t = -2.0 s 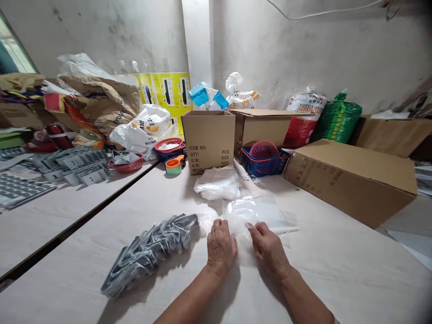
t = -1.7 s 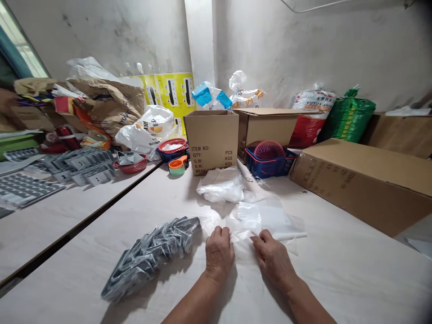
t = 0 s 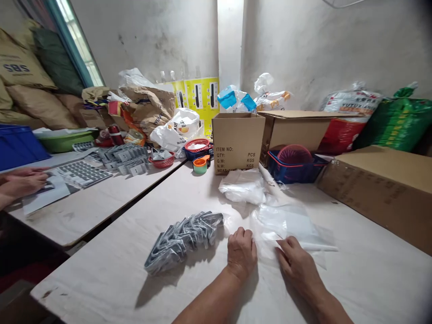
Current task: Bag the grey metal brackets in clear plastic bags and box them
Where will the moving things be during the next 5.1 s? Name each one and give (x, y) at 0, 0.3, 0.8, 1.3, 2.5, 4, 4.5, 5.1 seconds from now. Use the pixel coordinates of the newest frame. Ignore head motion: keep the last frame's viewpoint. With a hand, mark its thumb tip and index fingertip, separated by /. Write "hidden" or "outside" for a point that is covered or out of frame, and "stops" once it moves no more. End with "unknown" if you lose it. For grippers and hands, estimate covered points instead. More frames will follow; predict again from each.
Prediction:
right hand: (279, 248)/(275, 245) (282, 247)/(274, 241) (282, 248)/(275, 240) (294, 255)/(285, 250) (286, 249)/(283, 248) stops

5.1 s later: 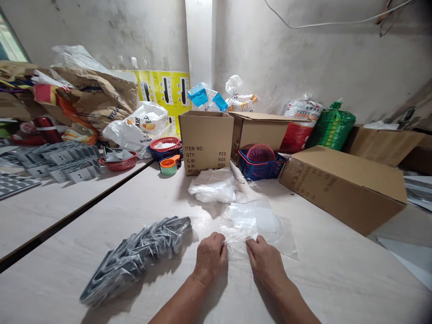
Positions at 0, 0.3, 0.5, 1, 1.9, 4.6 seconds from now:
left hand: (221, 245)/(225, 246) (221, 245)/(225, 246) (221, 245)/(225, 246) (221, 245)/(224, 246) (222, 244)/(225, 245) (68, 197)/(75, 199)

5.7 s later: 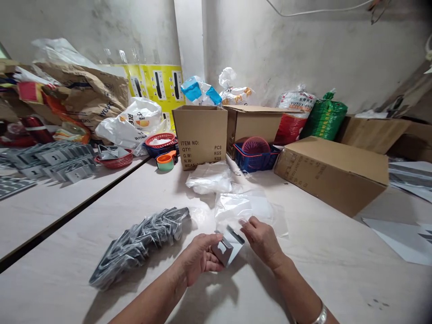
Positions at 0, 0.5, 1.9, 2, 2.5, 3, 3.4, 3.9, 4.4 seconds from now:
grey metal bracket: (227, 247) (225, 238) (237, 232) (237, 232) (236, 234) (234, 235) (234, 234) (226, 234) (229, 236)
clear plastic bag: (233, 216) (237, 213) (232, 231) (233, 232) (232, 233) stops
left hand: (221, 235)/(227, 243) (216, 230)/(220, 233) (225, 238)/(221, 238) (225, 237)/(221, 239) (218, 233)/(217, 241) (223, 236)/(218, 248) (221, 239)/(216, 247) (222, 237)/(224, 232) (219, 236)/(224, 238)
right hand: (245, 228)/(240, 222) (247, 229)/(238, 225) (244, 225)/(241, 234) (243, 225)/(240, 234) (242, 227)/(239, 235) (240, 228)/(241, 237) (238, 230)/(237, 239) (238, 244)/(234, 238) (238, 232)/(240, 238)

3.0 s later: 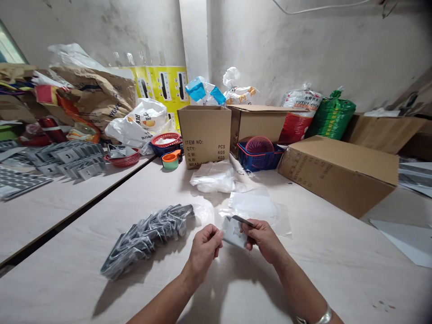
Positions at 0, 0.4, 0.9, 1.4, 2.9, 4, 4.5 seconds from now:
grey metal bracket: (237, 231) (236, 231) (229, 230) (232, 232) (232, 232) (231, 236) (228, 235)
left hand: (226, 232)/(221, 243) (223, 235)/(219, 243) (225, 233)/(226, 229) (221, 232)/(227, 234) (224, 228)/(225, 233) (229, 245)/(232, 247) (229, 240)/(227, 228)
right hand: (242, 225)/(243, 234) (240, 227)/(239, 235) (240, 240)/(237, 235) (240, 229)/(242, 235) (244, 227)/(242, 229) (235, 240)/(229, 242) (234, 237)/(226, 231)

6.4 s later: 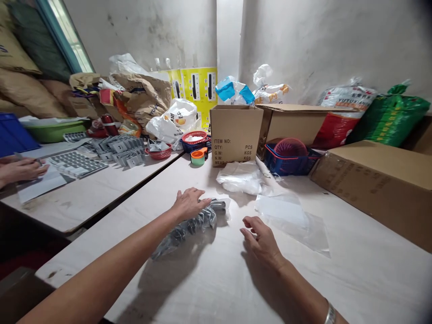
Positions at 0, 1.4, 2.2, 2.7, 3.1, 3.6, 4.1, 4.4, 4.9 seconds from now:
row of bagged grey brackets: (189, 228) (180, 226) (182, 225) (184, 225) (182, 221) stops
clear plastic bag: hidden hidden hidden hidden (290, 218) (294, 218) (296, 232) (279, 225) (280, 234)
left hand: (209, 198)/(205, 194) (151, 236)/(159, 223) (152, 237)/(161, 225) (146, 236)/(159, 224) unknown
right hand: (245, 229)/(242, 224) (203, 231)/(195, 225) (189, 244)/(177, 237) (196, 254)/(184, 246) (270, 226)/(264, 218) (289, 230)/(285, 230) (285, 232)/(280, 232) (271, 236)/(266, 233) (296, 220)/(288, 214)

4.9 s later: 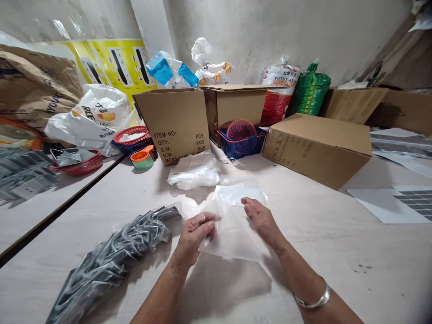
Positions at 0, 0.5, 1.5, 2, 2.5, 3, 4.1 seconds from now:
clear plastic bag: (231, 230) (240, 234) (229, 213) (228, 224) (228, 217) (227, 219) (231, 208)
left hand: (215, 222)/(218, 220) (225, 231)/(227, 224) (215, 218)/(210, 222) (221, 220)/(216, 221) (223, 229)/(221, 219) (218, 232)/(219, 232) (214, 226)/(217, 220)
right hand: (247, 206)/(241, 202) (246, 207)/(245, 208) (236, 221)/(239, 206) (237, 222)/(235, 209) (238, 221)/(231, 220) (235, 224)/(228, 223) (232, 224)/(230, 203)

